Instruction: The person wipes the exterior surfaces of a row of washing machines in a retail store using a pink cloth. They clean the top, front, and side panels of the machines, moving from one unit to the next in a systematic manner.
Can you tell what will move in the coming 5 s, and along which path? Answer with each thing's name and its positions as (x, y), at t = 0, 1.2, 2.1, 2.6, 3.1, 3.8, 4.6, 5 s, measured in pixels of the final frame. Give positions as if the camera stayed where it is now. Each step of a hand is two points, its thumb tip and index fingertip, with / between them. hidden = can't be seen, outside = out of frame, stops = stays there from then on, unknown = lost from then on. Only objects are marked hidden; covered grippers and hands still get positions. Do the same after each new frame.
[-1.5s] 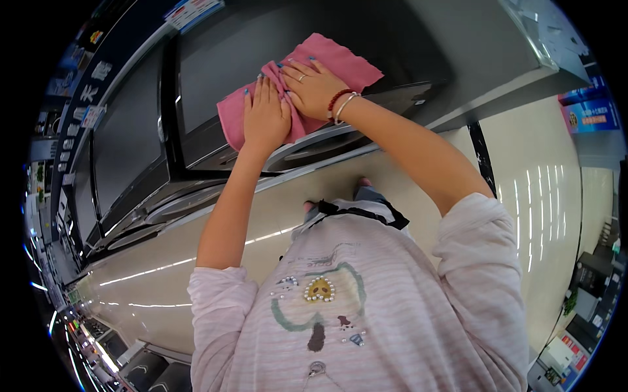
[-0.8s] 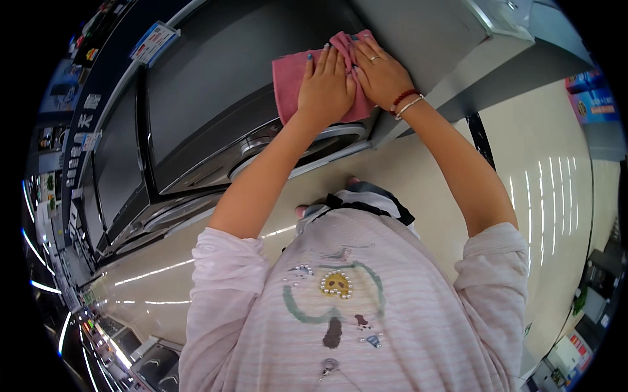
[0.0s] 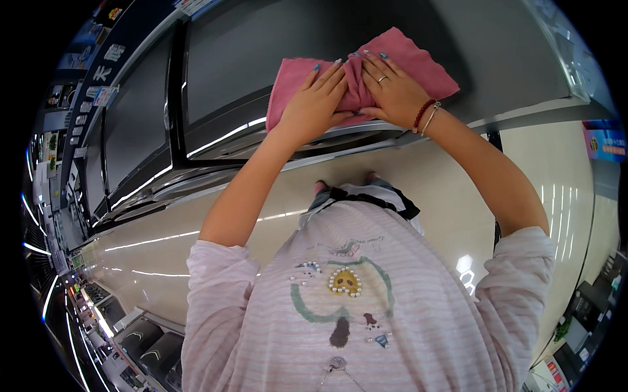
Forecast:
pink cloth: (358, 83) (239, 112) (408, 74) (392, 114) (335, 136) (272, 153) (265, 145) (301, 140)
left hand: (351, 112)/(346, 76) (227, 153)/(200, 136) (413, 96)/(415, 64) (385, 109)/(409, 113) (324, 141)/(344, 134) (251, 161)/(264, 150) (265, 157)/(281, 144) (305, 151)/(323, 141)
right hand: (363, 107)/(361, 68) (221, 150)/(205, 132) (420, 84)/(426, 62) (417, 120)/(430, 107) (346, 137)/(372, 122) (288, 159)/(293, 141) (290, 139)/(284, 140) (323, 139)/(318, 136)

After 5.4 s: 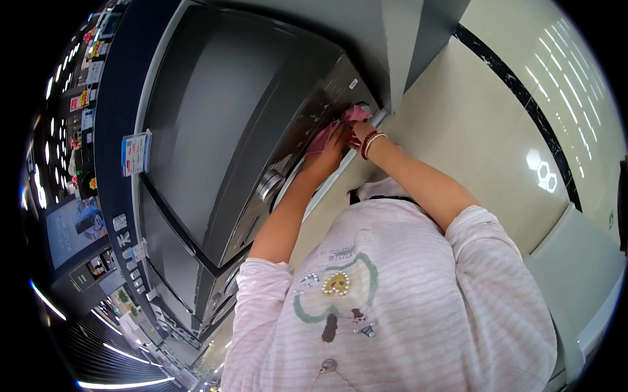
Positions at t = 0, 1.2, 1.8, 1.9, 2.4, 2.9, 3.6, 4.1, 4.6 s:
pink cloth: (336, 127) (319, 152) (302, 176) (302, 178) (295, 190) (295, 198) (310, 281) (306, 314) (307, 321)
left hand: (336, 148)/(348, 129) (305, 183)/(303, 168) (295, 214)/(293, 197) (295, 215)/(290, 199) (302, 216)/(287, 205) (299, 214)/(295, 213) (303, 286)/(303, 288) (301, 314)/(301, 316) (304, 322)/(304, 323)
right hand: (349, 124)/(346, 126) (295, 172)/(312, 149) (287, 214)/(288, 191) (287, 216)/(288, 193) (287, 226)/(282, 203) (296, 234)/(288, 216) (257, 356)/(251, 358) outside outside

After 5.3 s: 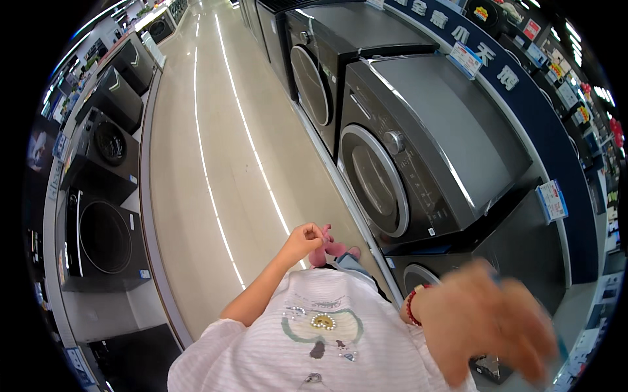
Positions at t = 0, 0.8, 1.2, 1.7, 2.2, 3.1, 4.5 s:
pink cloth: (325, 248) (443, 185) (448, 177) (417, 131) (393, 88) (400, 106) (383, 87)
left hand: (323, 241)/(322, 240) (428, 156)/(427, 150) (449, 194)/(457, 188) (408, 131)/(421, 123) (382, 81)/(394, 75) (396, 107)/(409, 98) (372, 84)/(380, 77)
right hand: (445, 347)/(480, 329) (468, 208)/(474, 196) (465, 205)/(471, 199) (415, 139)/(434, 129) (386, 85)/(402, 79) (398, 114)/(412, 105) (374, 91)/(385, 81)

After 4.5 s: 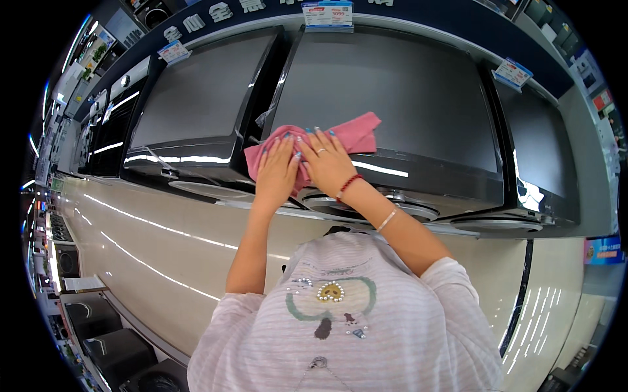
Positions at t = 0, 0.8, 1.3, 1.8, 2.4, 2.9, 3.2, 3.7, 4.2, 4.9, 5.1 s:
pink cloth: (309, 149) (415, 175) (366, 152) (348, 149) (345, 153) (462, 185) (459, 185) (457, 181) (455, 182) (458, 184) (458, 215)
left hand: (297, 160)/(292, 140) (353, 172)/(349, 149) (326, 164)/(329, 149) (302, 159)/(306, 146) (285, 156)/(285, 141) (308, 143)/(266, 135) (311, 142)/(262, 131) (308, 139)/(261, 125) (308, 140)/(260, 122) (365, 175)/(348, 151) (415, 239)/(412, 216)
right hand: (308, 163)/(303, 141) (409, 170)/(406, 164) (340, 158)/(340, 148) (319, 161)/(317, 146) (335, 161)/(331, 152) (484, 176)/(486, 168) (485, 175)/(487, 167) (482, 172)/(486, 164) (481, 172)/(486, 164) (482, 181)/(485, 174) (468, 220)/(466, 215)

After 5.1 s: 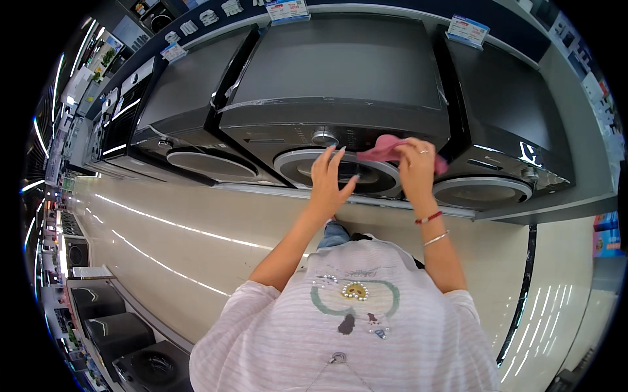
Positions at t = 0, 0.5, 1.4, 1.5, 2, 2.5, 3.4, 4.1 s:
pink cloth: (394, 150) (373, 207) (380, 159) (365, 144) (380, 148) (443, 156) (392, 178) (315, 201)
left hand: (353, 176)/(341, 149) (353, 199)/(353, 199) (338, 155)/(353, 165) (325, 137)/(342, 142) (363, 148)/(366, 151) (427, 168)/(421, 168) (386, 189)/(383, 177) (314, 211)/(312, 191)
right hand: (408, 156)/(403, 149) (396, 200)/(394, 191) (405, 160)/(392, 161) (386, 148)/(375, 147) (389, 153)/(381, 150) (433, 156)/(434, 156) (400, 192)/(400, 186) (324, 204)/(323, 207)

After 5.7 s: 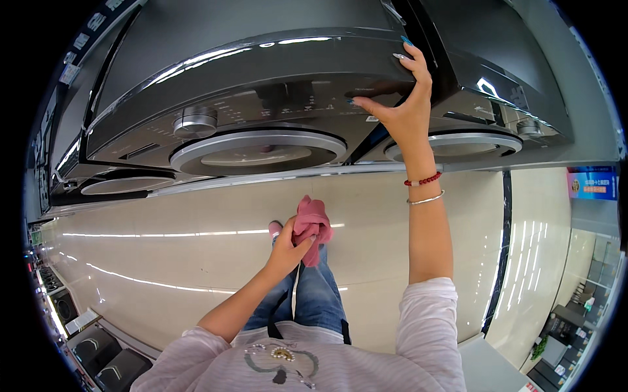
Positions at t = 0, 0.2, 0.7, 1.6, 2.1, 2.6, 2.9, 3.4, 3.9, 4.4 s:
pink cloth: (311, 227) (312, 222) (256, 192) (340, 118) (264, 114) (257, 143) (229, 154) (200, 187) (212, 178) (218, 189)
left hand: (313, 238)/(309, 216) (314, 234)/(309, 210) (262, 208)/(241, 192) (362, 131)/(380, 112) (273, 128)/(269, 97) (255, 154)/(269, 131) (226, 164)/(235, 140) (179, 139)/(213, 144) (187, 123)/(209, 137) (189, 129)/(217, 142)
right hand: (357, 99)/(402, 60) (357, 99)/(404, 61) (356, 93)/(403, 60) (385, 85)/(405, 61) (406, 83)/(413, 64) (422, 84)/(428, 63) (426, 85)/(429, 63) (424, 86)/(431, 66) stops

